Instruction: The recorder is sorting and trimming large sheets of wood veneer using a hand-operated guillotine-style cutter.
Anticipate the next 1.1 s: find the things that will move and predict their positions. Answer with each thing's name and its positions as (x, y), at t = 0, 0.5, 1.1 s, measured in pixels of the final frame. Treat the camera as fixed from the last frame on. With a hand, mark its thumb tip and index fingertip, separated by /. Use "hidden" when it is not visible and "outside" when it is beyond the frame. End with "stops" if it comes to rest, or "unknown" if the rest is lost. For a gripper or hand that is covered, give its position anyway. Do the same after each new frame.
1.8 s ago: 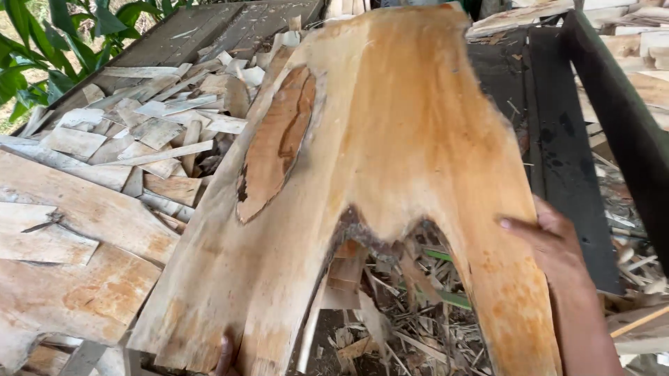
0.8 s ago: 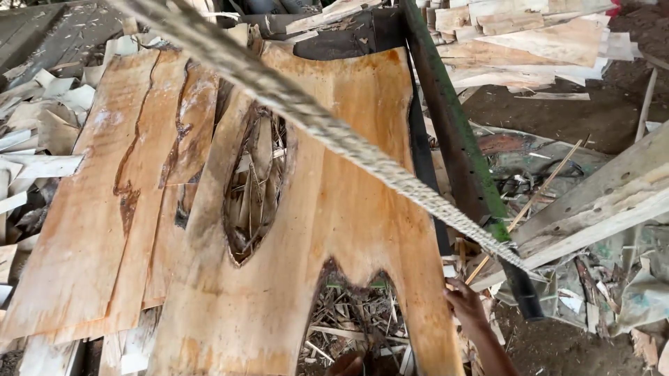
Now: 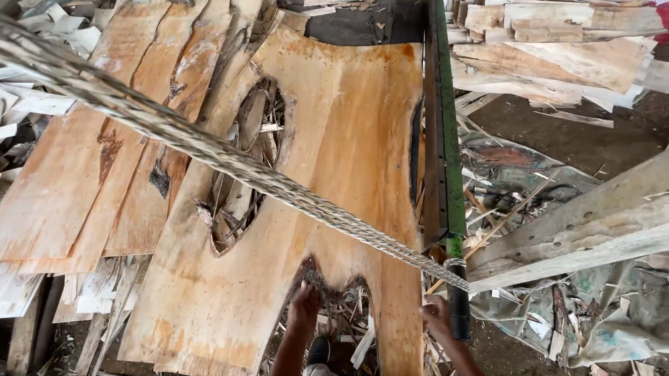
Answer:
large forked veneer sheet with oval hole: (314, 188) (314, 193) (318, 173)
green cutter blade arm with black handle: (443, 157) (440, 149) (430, 139)
left hand: (302, 283)/(314, 284) (323, 254)/(323, 254) (330, 238)/(326, 236)
right hand: (422, 306)/(426, 297) (431, 281)/(451, 255) (425, 272)/(442, 245)

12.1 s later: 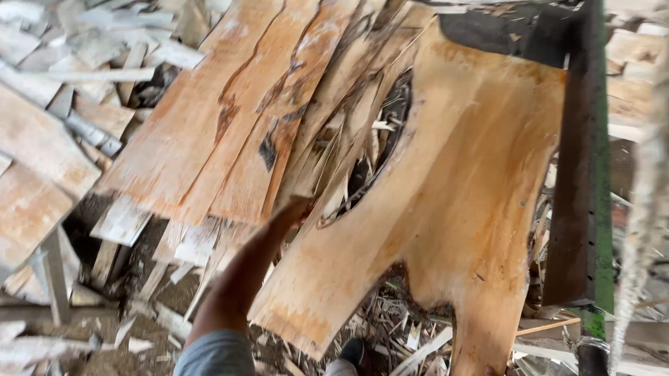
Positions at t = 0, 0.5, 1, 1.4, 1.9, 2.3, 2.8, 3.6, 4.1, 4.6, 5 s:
large forked veneer sheet with oval hole: (429, 193) (433, 210) (421, 214) (426, 211) (430, 217) (430, 211) (432, 213) (429, 176) (436, 171) (439, 169) (441, 167)
green cutter blade arm with black handle: (587, 193) (587, 193) (587, 193) (587, 193) (587, 193) (587, 193) (593, 224) (580, 205) (572, 215) (579, 224) (582, 222)
left hand: (312, 193)/(313, 200) (312, 189)/(308, 193) (279, 198)/(273, 202) (441, 364)/(436, 372) outside outside outside (483, 348)/(476, 352) (497, 307)/(487, 306) (484, 295)/(475, 293) (486, 296)/(479, 291)

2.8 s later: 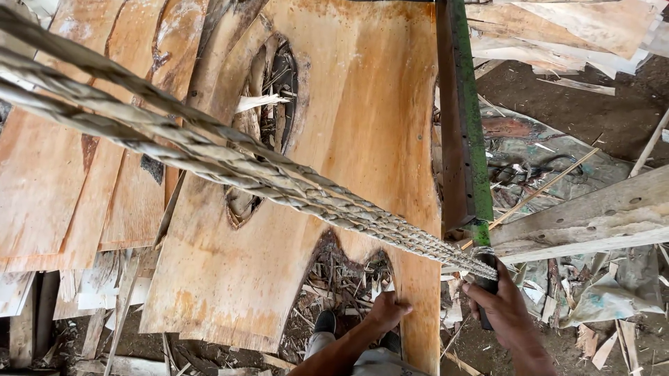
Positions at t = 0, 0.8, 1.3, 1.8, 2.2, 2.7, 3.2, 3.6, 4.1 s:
large forked veneer sheet with oval hole: (334, 162) (324, 127) (330, 119) (335, 117) (336, 115) (333, 118) (331, 122) (324, 130) (329, 125)
green cutter blade arm with black handle: (465, 131) (454, 116) (449, 128) (456, 134) (458, 132) (449, 139) (457, 137) (463, 143) (456, 149)
left hand: (411, 307)/(410, 307) (409, 270)/(404, 275) (413, 230)/(405, 232) (403, 223)/(396, 224) (404, 223)/(398, 221) (400, 232)/(401, 231) (391, 220)/(392, 221) (399, 223)/(395, 228) (398, 222)/(395, 222)
right hand: (463, 285)/(480, 257) (452, 280)/(474, 251) (447, 290)/(465, 263) (451, 291)/(465, 265) (455, 292)/(471, 265) (434, 294)/(454, 276) (454, 291)/(471, 267) (463, 292)/(482, 268) (449, 296)/(460, 278)

